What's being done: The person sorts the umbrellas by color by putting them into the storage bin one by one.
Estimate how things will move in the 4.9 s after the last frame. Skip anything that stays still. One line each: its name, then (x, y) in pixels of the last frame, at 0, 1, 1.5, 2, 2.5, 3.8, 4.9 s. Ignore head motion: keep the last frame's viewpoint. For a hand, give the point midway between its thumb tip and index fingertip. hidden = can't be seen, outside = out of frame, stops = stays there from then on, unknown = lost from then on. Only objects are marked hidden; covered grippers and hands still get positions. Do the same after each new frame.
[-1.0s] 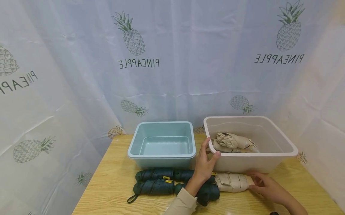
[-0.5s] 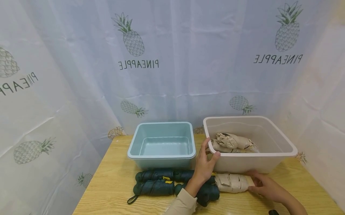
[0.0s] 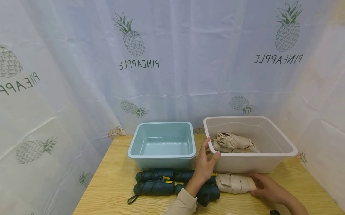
beige folded umbrella: (236, 183) (237, 182) (237, 181) (237, 180) (236, 180) (249, 176) (258, 167)
right hand: (250, 186) (254, 183) (253, 181) (252, 179) (253, 179) (270, 176) (282, 167)

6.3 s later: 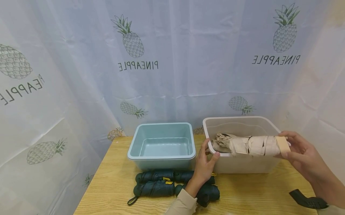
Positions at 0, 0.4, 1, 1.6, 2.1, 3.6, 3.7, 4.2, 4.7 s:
beige folded umbrella: (259, 146) (255, 141) (252, 134) (246, 127) (240, 126) (230, 128) (231, 128) (231, 130) (233, 132)
right hand: (283, 145) (279, 139) (274, 131) (266, 124) (258, 122) (243, 120) (243, 121) (247, 123) (247, 124)

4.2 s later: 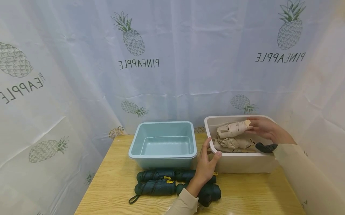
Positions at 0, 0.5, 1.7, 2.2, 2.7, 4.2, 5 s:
left hand: (216, 146) (216, 146) (216, 149) (198, 161) (148, 144) (132, 143) (134, 147)
right hand: (250, 122) (249, 123) (253, 130) (237, 154) (218, 175) (214, 193) (214, 196)

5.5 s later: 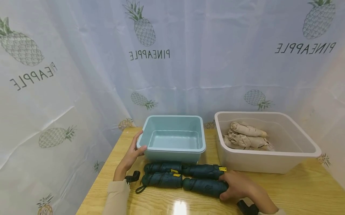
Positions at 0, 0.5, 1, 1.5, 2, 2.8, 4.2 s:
dark green folded umbrella: (206, 187) (207, 187) (206, 180) (205, 177) (204, 177) (205, 175) (204, 167)
right hand: (222, 196) (222, 194) (217, 177) (215, 174) (214, 173) (214, 172) (221, 164)

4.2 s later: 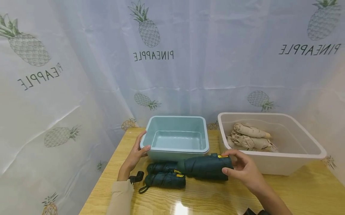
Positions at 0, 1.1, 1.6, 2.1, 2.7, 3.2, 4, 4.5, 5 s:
dark green folded umbrella: (206, 165) (194, 127) (186, 121) (180, 123) (176, 124) (175, 125) (178, 131) (178, 134) (175, 136)
right hand: (224, 164) (212, 126) (201, 120) (192, 121) (187, 121) (184, 120) (183, 125) (184, 128) (184, 132)

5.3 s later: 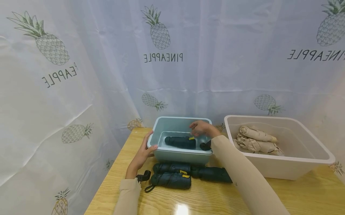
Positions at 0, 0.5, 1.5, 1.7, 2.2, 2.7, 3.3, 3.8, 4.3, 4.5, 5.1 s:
right hand: (190, 131) (194, 123) (223, 171) (226, 174) (227, 179) (225, 180) (225, 182) (222, 174) (221, 170) stops

